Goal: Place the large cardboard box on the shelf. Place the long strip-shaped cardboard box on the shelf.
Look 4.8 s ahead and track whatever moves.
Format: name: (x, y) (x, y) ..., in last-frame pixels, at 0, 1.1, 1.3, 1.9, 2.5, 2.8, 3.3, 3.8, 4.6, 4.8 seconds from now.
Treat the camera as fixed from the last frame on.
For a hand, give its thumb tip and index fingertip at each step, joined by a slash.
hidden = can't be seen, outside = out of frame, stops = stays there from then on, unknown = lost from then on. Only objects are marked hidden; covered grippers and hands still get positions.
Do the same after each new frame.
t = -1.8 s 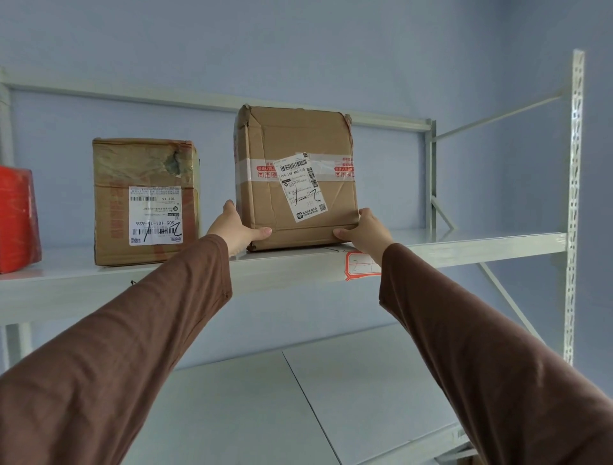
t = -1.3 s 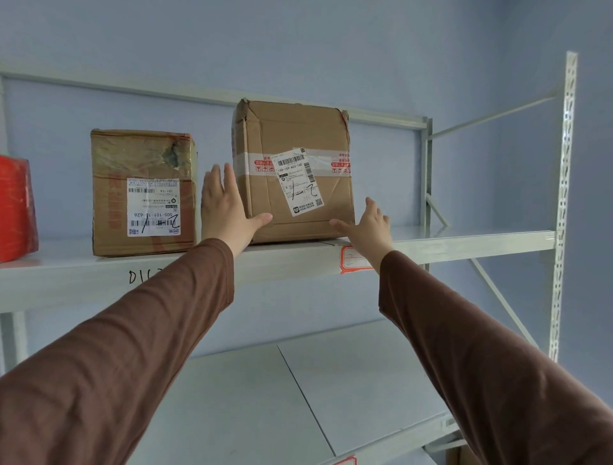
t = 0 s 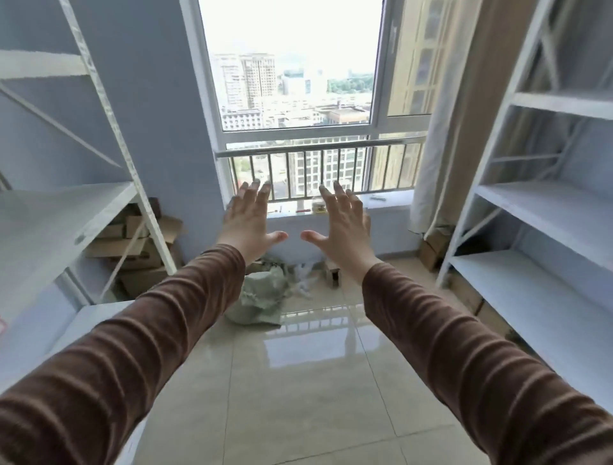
long SukGarden cardboard box: hidden outside outside outside outside outside outside (593, 291) (413, 195) (385, 178)
left hand: (286, 231)/(266, 178) outside outside outside outside outside outside/(557, 265) (437, 251)/(450, 254) (371, 207)/(365, 217) (371, 194)/(316, 209)
right hand: (302, 232)/(325, 184) outside outside outside outside outside outside outside (441, 199)/(450, 208) (384, 188)/(371, 207)

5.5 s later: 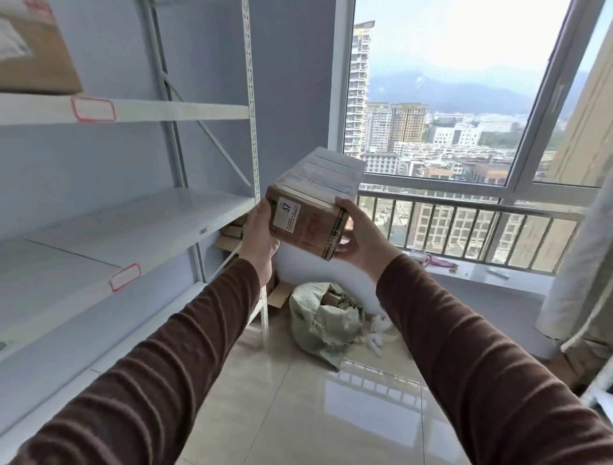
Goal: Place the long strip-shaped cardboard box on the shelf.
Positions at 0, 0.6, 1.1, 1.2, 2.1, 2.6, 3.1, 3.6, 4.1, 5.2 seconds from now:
long SukGarden cardboard box: (314, 201) (314, 192) (310, 219) (310, 226) (327, 201) (323, 184) (277, 200) (90, 266) outside outside
left hand: (264, 200)/(280, 205) (293, 207)/(287, 220) (233, 213)/(245, 217) (229, 212)/(241, 218) (314, 204)/(314, 214) (300, 185)/(301, 195) (255, 211)/(269, 219) (69, 292)/(76, 289) outside outside
right hand: (331, 201)/(329, 213) (291, 200)/(331, 203) (422, 192)/(399, 216) (398, 199)/(381, 219) (357, 190)/(347, 213) (354, 180)/(339, 195) (299, 190)/(293, 207) (140, 253)/(138, 268) outside outside

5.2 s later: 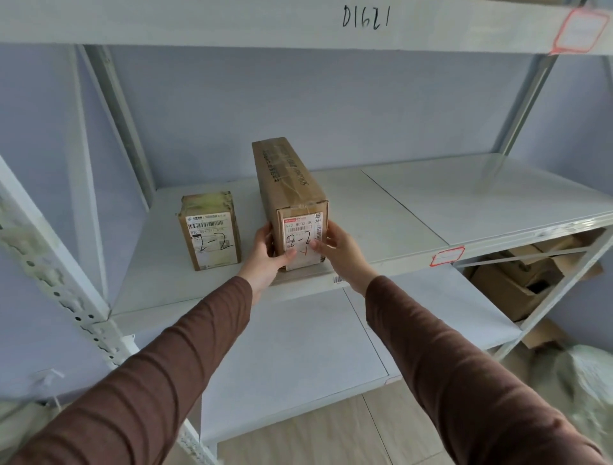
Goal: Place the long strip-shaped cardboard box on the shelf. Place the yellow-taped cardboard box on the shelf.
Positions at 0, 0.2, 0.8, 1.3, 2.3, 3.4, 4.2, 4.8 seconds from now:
left hand: (297, 251)/(275, 222) (295, 247)/(275, 219) (295, 245)/(273, 217) (315, 271)/(287, 224) unknown
right hand: (309, 242)/(310, 226) (308, 239)/(309, 223) (304, 238)/(313, 218) (328, 253)/(350, 233) unknown

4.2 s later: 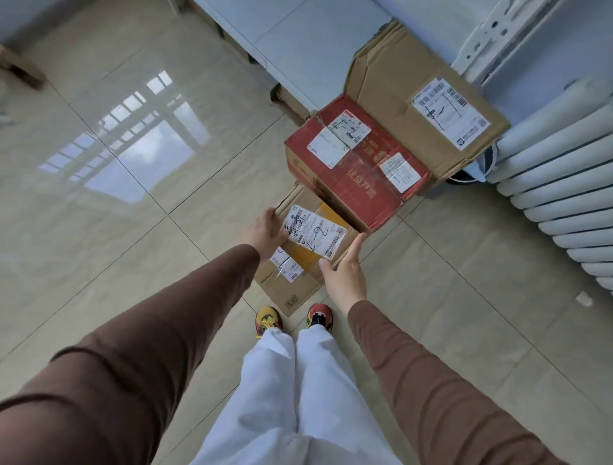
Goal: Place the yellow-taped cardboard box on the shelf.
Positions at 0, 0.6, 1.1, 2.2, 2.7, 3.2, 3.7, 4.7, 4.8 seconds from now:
yellow-taped cardboard box: (312, 233) (155, 160) hidden hidden hidden hidden hidden hidden hidden
left hand: (287, 231)/(273, 211) (108, 173)/(82, 141) unknown
right hand: (325, 257)/(366, 232) (207, 172)/(240, 134) outside unknown

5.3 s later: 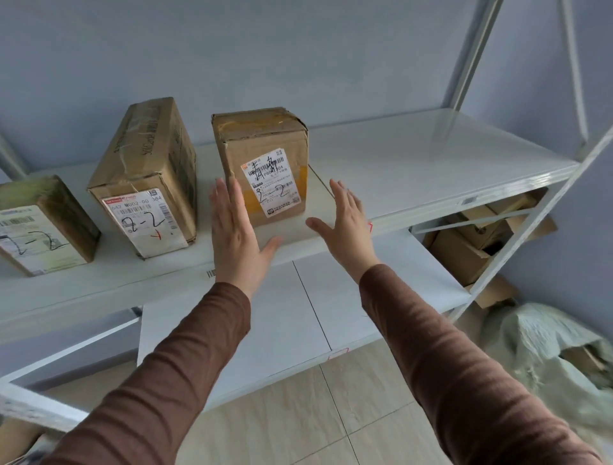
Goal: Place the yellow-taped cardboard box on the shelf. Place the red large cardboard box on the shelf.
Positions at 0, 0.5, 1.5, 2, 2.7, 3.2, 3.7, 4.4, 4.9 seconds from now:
left hand: (277, 236)/(227, 184) (364, 383)/(364, 310) unknown
right hand: (308, 219)/(335, 183) (390, 390)/(435, 352) unknown

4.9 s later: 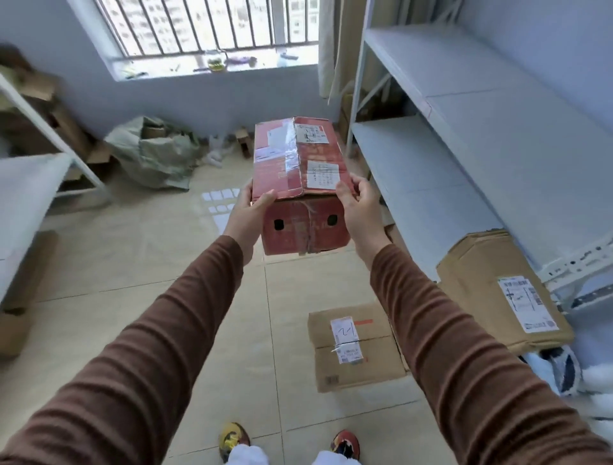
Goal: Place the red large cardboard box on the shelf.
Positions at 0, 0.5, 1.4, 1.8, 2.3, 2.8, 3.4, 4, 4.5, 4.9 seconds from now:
red cardboard box: (301, 184) (73, 119) outside outside outside outside (318, 2) (386, 3) (405, 17) (407, 22)
left hand: (273, 193)/(268, 178) (34, 192)/(7, 159) outside outside outside (180, 37)/(174, 15) (298, 34)/(294, 21) (373, 24)/(370, 25) (394, 29)/(390, 37) (392, 38)/(380, 42)
right hand: (341, 176)/(341, 177) (117, 164)/(125, 144) outside outside (3, 40)/outside (220, 31)/(226, 3) (325, 15)/(336, 0) (395, 7)/outside (404, 14)/(414, 4) (398, 21)/(422, 24)

